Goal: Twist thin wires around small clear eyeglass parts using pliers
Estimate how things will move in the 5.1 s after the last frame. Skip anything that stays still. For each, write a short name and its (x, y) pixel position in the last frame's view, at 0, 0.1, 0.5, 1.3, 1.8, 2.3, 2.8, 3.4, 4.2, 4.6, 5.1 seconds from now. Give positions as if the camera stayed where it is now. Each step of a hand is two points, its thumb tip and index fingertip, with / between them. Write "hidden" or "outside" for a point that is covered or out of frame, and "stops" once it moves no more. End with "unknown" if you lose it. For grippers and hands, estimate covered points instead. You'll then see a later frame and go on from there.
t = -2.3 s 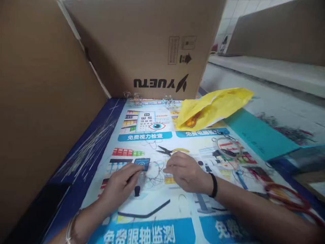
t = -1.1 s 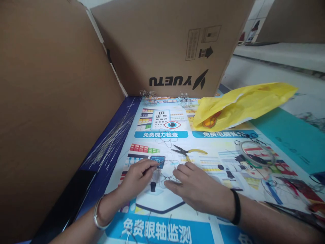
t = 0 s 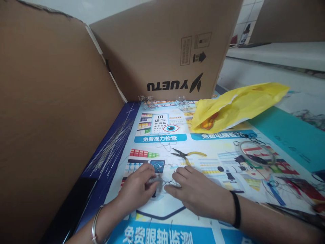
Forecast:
yellow-handled pliers: (187, 157) (187, 157) (187, 157) (187, 157) (187, 157) (187, 157) (187, 157) (189, 158) (170, 177) (165, 180) (202, 181)
cluster of thin wire loops: (165, 180) (165, 180) (165, 180) (168, 174) (169, 177) (168, 177) (171, 175) (165, 170) (159, 153) (159, 153) (169, 174)
left hand: (155, 182)/(157, 182) (155, 182)/(156, 183) (155, 179)/(157, 180) (156, 168)/(158, 171) (166, 164)/(159, 168) (167, 161)/(161, 166) (163, 166)/(163, 163) (163, 163)/(164, 166) (148, 147)/(148, 150) (148, 147)/(149, 149) (161, 165)/(161, 168)
right hand: (177, 194)/(169, 189) (178, 193)/(170, 189) (178, 193)/(168, 189) (178, 201)/(168, 187) (179, 207)/(170, 189) (180, 207)/(170, 190) (192, 172)/(181, 163) (195, 163)/(192, 161) (170, 178)/(173, 180) (163, 180)/(168, 182) (203, 184)/(207, 184)

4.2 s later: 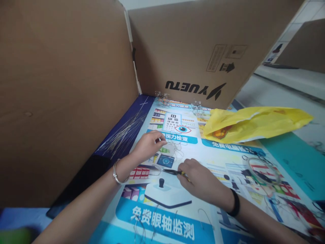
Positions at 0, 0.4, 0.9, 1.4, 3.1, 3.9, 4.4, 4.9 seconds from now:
yellow-handled pliers: (180, 174) (175, 175) (212, 183) (209, 182) (174, 209) (190, 197) (194, 198) (194, 201)
cluster of thin wire loops: (174, 149) (174, 149) (177, 170) stops
left hand: (165, 141)/(164, 144) (164, 142)/(164, 144) (172, 161)/(171, 163) (169, 164)/(175, 160) unknown
right hand: (180, 174)/(182, 176) (173, 174)/(176, 177) (214, 186)/(216, 187) (210, 186)/(216, 186) (175, 211)/(179, 210) (190, 200)/(195, 196) (193, 202)/(198, 198) (195, 205)/(200, 201)

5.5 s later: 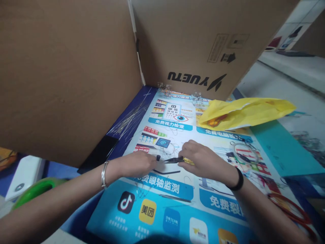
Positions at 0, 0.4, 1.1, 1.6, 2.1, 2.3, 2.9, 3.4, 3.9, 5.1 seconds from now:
yellow-handled pliers: (181, 160) (182, 147) (195, 132) (193, 134) (193, 134) (192, 135) (190, 136) (185, 139) (182, 143) (182, 143)
thin wire piece with small clear part: (156, 164) (166, 151) (184, 138) (184, 141) (184, 140) (184, 139) (182, 139) (176, 125) stops
left hand: (153, 168)/(157, 170) (158, 152)/(162, 155) (185, 137)/(182, 140) (185, 138)/(181, 142) (184, 134)/(182, 141) (186, 137)/(181, 140) (184, 138)/(178, 141) (170, 119)/(169, 123) (170, 119)/(169, 122) (172, 122)/(172, 123)
right hand: (181, 163)/(182, 161) (177, 154)/(178, 153) (188, 135)/(190, 138) (186, 136)/(187, 139) (186, 136)/(187, 139) (185, 137)/(186, 139) (184, 139)/(186, 142) (185, 136)/(180, 146) (183, 140)/(177, 150) (183, 140)/(178, 150)

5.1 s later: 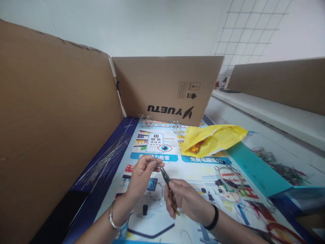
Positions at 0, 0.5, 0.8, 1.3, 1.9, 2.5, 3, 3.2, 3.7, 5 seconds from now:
yellow-handled pliers: (170, 186) (171, 183) (170, 183) (169, 185) (171, 182) (171, 180) (174, 179) (176, 182) (173, 179) (172, 183)
thin wire piece with small clear part: (160, 165) (162, 164) (161, 164) (160, 166) (162, 166) (161, 167) (161, 170) (161, 172) (161, 166) (160, 170)
left hand: (156, 161)/(156, 162) (158, 164)/(160, 159) (154, 160)/(157, 160) (155, 162)/(159, 164) (158, 164)/(161, 164) (158, 164)/(158, 166) (157, 166)/(159, 168) (158, 171)/(162, 173) (159, 166)/(158, 167) (159, 166)/(158, 170)
right hand: (170, 181)/(167, 196) (172, 179)/(170, 193) (171, 180)/(167, 194) (170, 181)/(167, 196) (169, 180)/(170, 192) (169, 182)/(177, 190) (173, 181)/(175, 181) (176, 185)/(181, 191) (170, 182)/(177, 191) (169, 186)/(173, 191)

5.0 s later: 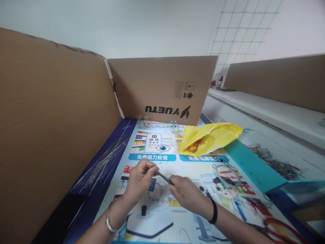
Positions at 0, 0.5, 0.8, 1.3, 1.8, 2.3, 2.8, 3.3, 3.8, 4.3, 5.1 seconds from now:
yellow-handled pliers: (170, 182) (170, 182) (171, 179) (164, 187) stops
left hand: (156, 166)/(155, 170) (154, 164)/(154, 166) (154, 161)/(157, 163) (153, 161)/(155, 166) (154, 164)/(157, 168) (155, 166)/(157, 168) (155, 165)/(156, 168) (154, 165)/(156, 167) (157, 165)/(156, 166) (158, 168)/(156, 170) (157, 168)/(157, 172)
right hand: (167, 186)/(171, 191) (166, 184)/(172, 193) (167, 182)/(172, 191) (165, 186)/(165, 201) (167, 184)/(167, 198) (167, 183)/(168, 197) (167, 183)/(167, 197) (167, 183)/(167, 197) (169, 184)/(168, 199) (168, 184)/(167, 197) (167, 184)/(166, 197)

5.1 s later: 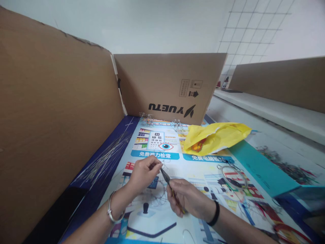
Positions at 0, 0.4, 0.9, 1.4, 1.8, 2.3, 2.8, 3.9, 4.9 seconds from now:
yellow-handled pliers: (170, 184) (170, 185) (168, 186) (170, 184) (170, 183) (170, 184) (170, 184) (175, 170) (179, 169)
thin wire piece with small clear part: (162, 165) (163, 166) (161, 163) (162, 164) (163, 164) (163, 164) (162, 165) (165, 172) (164, 180)
left hand: (160, 165)/(160, 169) (161, 166)/(160, 170) (158, 161)/(158, 165) (160, 161)/(159, 164) (161, 162)/(159, 167) (161, 163)/(160, 167) (160, 163)/(159, 167) (161, 171)/(162, 173) (156, 189)/(157, 175)
right hand: (171, 181)/(169, 195) (171, 181)/(169, 196) (167, 185)/(169, 199) (168, 183)/(169, 197) (167, 182)/(169, 196) (168, 182)/(169, 199) (166, 184)/(171, 198) (169, 176)/(171, 176) (173, 171)/(174, 174)

